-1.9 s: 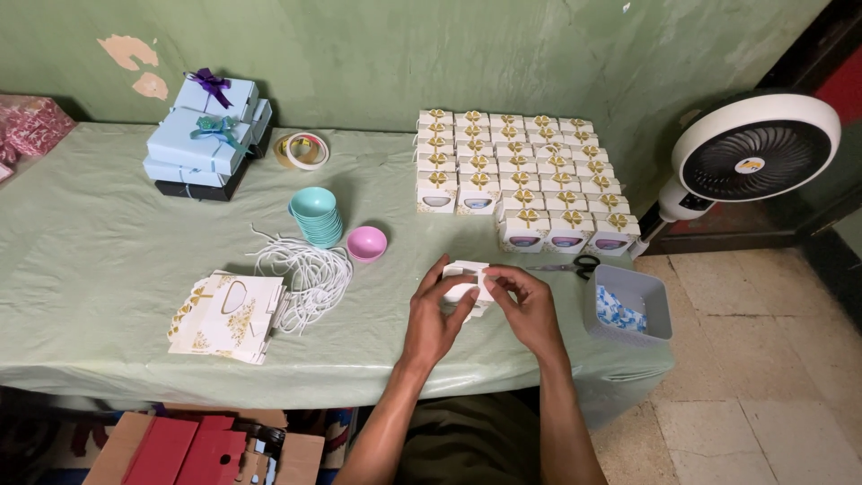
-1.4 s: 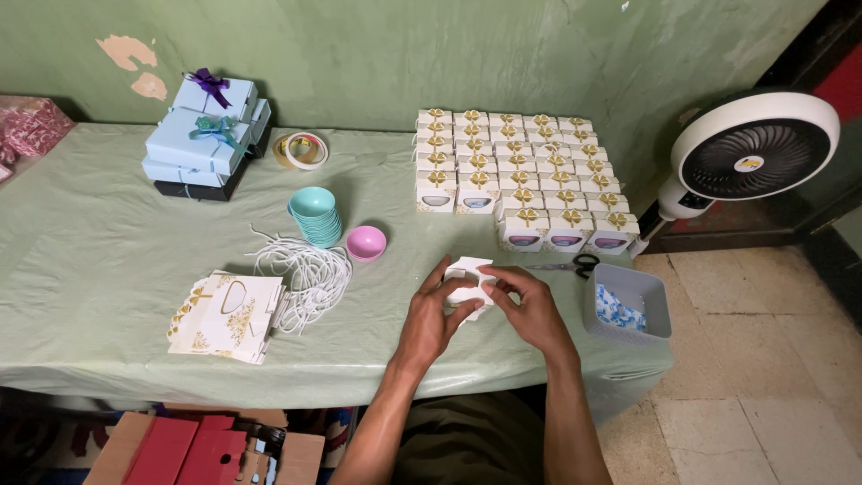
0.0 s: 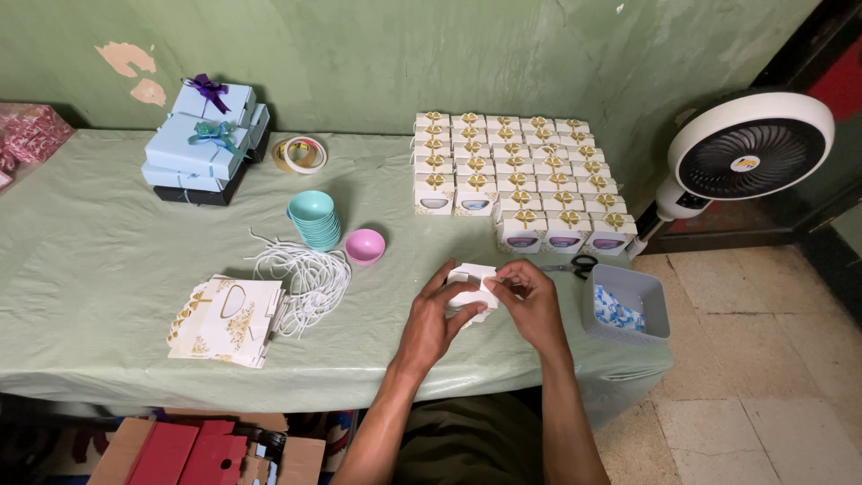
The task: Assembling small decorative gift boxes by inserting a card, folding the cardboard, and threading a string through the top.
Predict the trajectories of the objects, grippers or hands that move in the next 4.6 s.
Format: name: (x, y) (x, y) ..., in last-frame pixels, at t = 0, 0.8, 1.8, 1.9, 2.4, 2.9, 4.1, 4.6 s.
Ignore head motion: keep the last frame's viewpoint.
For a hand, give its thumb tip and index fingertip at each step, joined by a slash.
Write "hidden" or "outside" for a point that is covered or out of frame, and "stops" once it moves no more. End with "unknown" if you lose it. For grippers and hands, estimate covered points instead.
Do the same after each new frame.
left hand: (485, 307)/(478, 288) (483, 306)/(477, 285) (459, 289)/(479, 276) (460, 290)/(476, 278) (460, 294)/(472, 288) (457, 292)/(468, 280) (462, 304)/(464, 285) (446, 279)/(452, 264)
right hand: (487, 285)/(494, 275) (482, 297)/(472, 277) (477, 313)/(472, 290) (479, 313)/(472, 290) (477, 322)/(470, 299) (478, 318)/(469, 294) (475, 310)/(478, 286) (469, 309)/(475, 280)

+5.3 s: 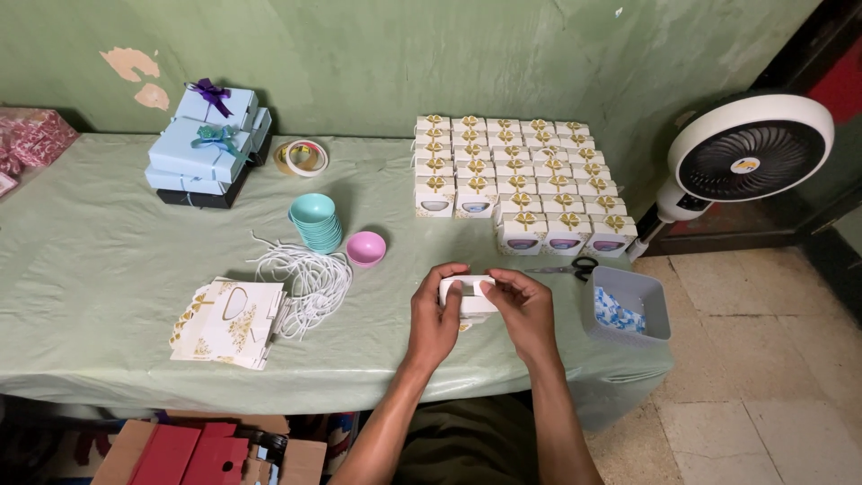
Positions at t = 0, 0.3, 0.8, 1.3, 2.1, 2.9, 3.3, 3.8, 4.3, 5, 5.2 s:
left hand: (453, 284)/(467, 267) (458, 284)/(466, 263) (486, 301)/(453, 258) (477, 314)/(452, 265) (478, 332)/(466, 284) (471, 340)/(467, 286) (474, 341)/(472, 290) (474, 341)/(471, 293) stops
right hand: (481, 286)/(487, 273) (478, 287)/(487, 273) (485, 284)/(494, 277) (471, 288)/(478, 280) (474, 300)/(482, 269) (480, 308)/(477, 284) (480, 307)/(483, 284) (483, 305)/(481, 281) (483, 304)/(480, 279) stops

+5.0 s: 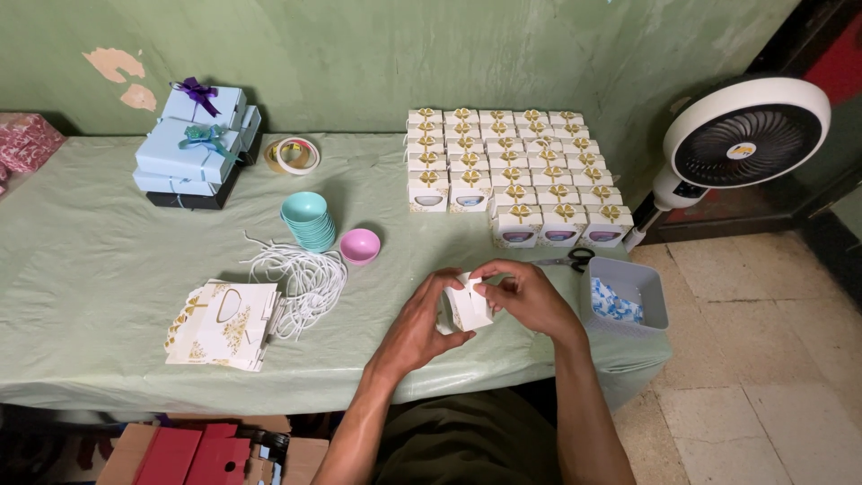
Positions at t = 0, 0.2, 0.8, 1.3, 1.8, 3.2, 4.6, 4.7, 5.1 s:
white and gold cardboard gift box: (467, 303) (467, 304) (469, 306) (471, 307) (474, 308) (463, 290) (461, 278) (462, 279) (466, 268)
left hand: (469, 337)/(460, 291) (470, 338)/(460, 293) (471, 337)/(458, 296) (474, 339)/(462, 296) (475, 341)/(465, 297) (477, 324)/(453, 285) (454, 304)/(443, 296) (457, 308)/(443, 299) (449, 304)/(434, 279)
right hand: (478, 289)/(474, 275) (479, 293)/(475, 277) (479, 287)/(474, 277) (482, 289)/(478, 281) (485, 293)/(479, 288) (471, 291)/(481, 271) (475, 307)/(477, 289) (470, 310)/(478, 289) (477, 300)/(492, 294)

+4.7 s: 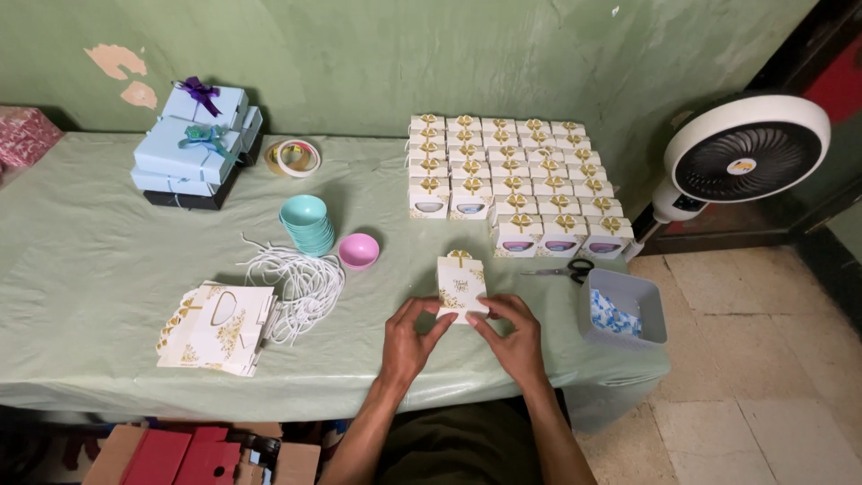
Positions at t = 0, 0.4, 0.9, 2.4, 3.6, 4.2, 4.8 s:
white string: hidden hidden hidden (303, 284) (380, 310) (451, 319) (473, 333)
left hand: (455, 317)/(442, 307) (448, 313)/(433, 287) (431, 314)/(425, 297) (313, 278)/(304, 278) (315, 284)/(311, 280) (380, 299)/(383, 291) (479, 271)/(474, 269)
right hand: (469, 320)/(477, 299) (476, 309)/(491, 303) (466, 309)/(481, 300) (337, 323)/(345, 300) (435, 325)/(446, 318) (531, 302)/(533, 291) (516, 280)/(511, 269)

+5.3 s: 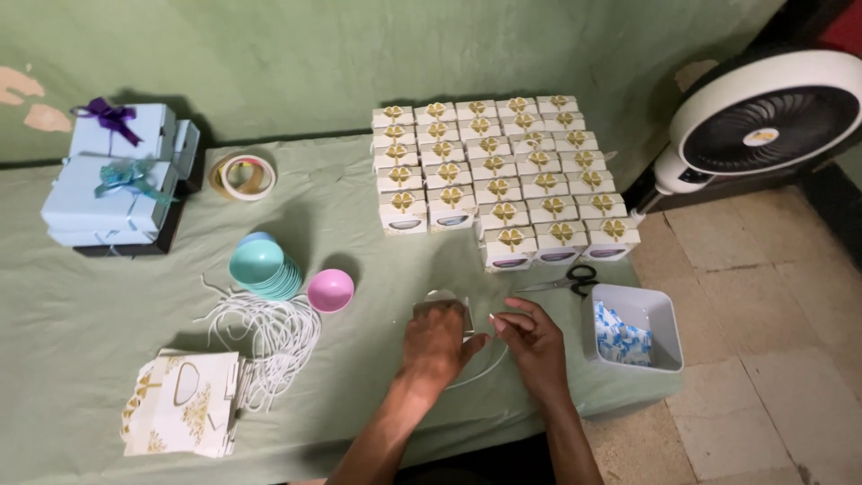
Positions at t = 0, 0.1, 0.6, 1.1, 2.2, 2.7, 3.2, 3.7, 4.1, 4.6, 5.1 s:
white and gold cardboard gift box: (448, 313) (449, 309) (469, 304) (476, 299) (484, 294) (486, 293) (487, 295) (488, 294) (490, 297) (488, 308) (485, 307)
white string: (477, 376) (478, 375) (482, 374) (485, 365) stops
left hand: (484, 339)/(459, 326) (484, 336)/(468, 323) (494, 334)/(489, 317) (499, 327)/(493, 316) (507, 320)/(501, 305) (508, 318)/(505, 303) (511, 319)/(508, 303) (511, 321)/(505, 311) (519, 328)/(507, 319) (506, 302)/(493, 309) (511, 308)/(497, 303)
right hand: (498, 321)/(505, 302) (493, 323)/(502, 302) (502, 325)/(513, 300) (508, 319)/(518, 292) (516, 315)/(523, 282) (517, 314)/(524, 284) (515, 316)/(528, 285) (518, 311)/(529, 294) (511, 303)/(523, 293) (522, 309)/(525, 292) (521, 308)/(523, 298)

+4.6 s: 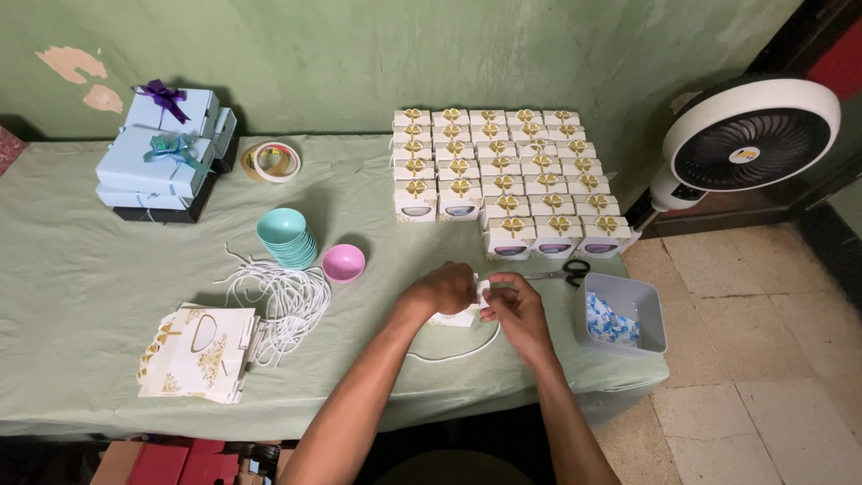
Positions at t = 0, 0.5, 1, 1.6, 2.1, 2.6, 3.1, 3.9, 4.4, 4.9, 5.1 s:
white string: (466, 354) (466, 354) (466, 355) (491, 343) (496, 301) (501, 298) stops
left hand: (474, 293)/(462, 302) (479, 298)/(465, 295) (478, 293)/(465, 301) (466, 269)/(468, 279) (463, 268)/(470, 266) (473, 288)/(474, 279) stops
right hand: (489, 297)/(490, 281) (488, 297)/(488, 287) (483, 300)/(481, 288) (482, 302)/(477, 288) (484, 304)/(484, 284) (479, 297)/(478, 278) (483, 291)/(481, 282) (472, 301)/(472, 288) stops

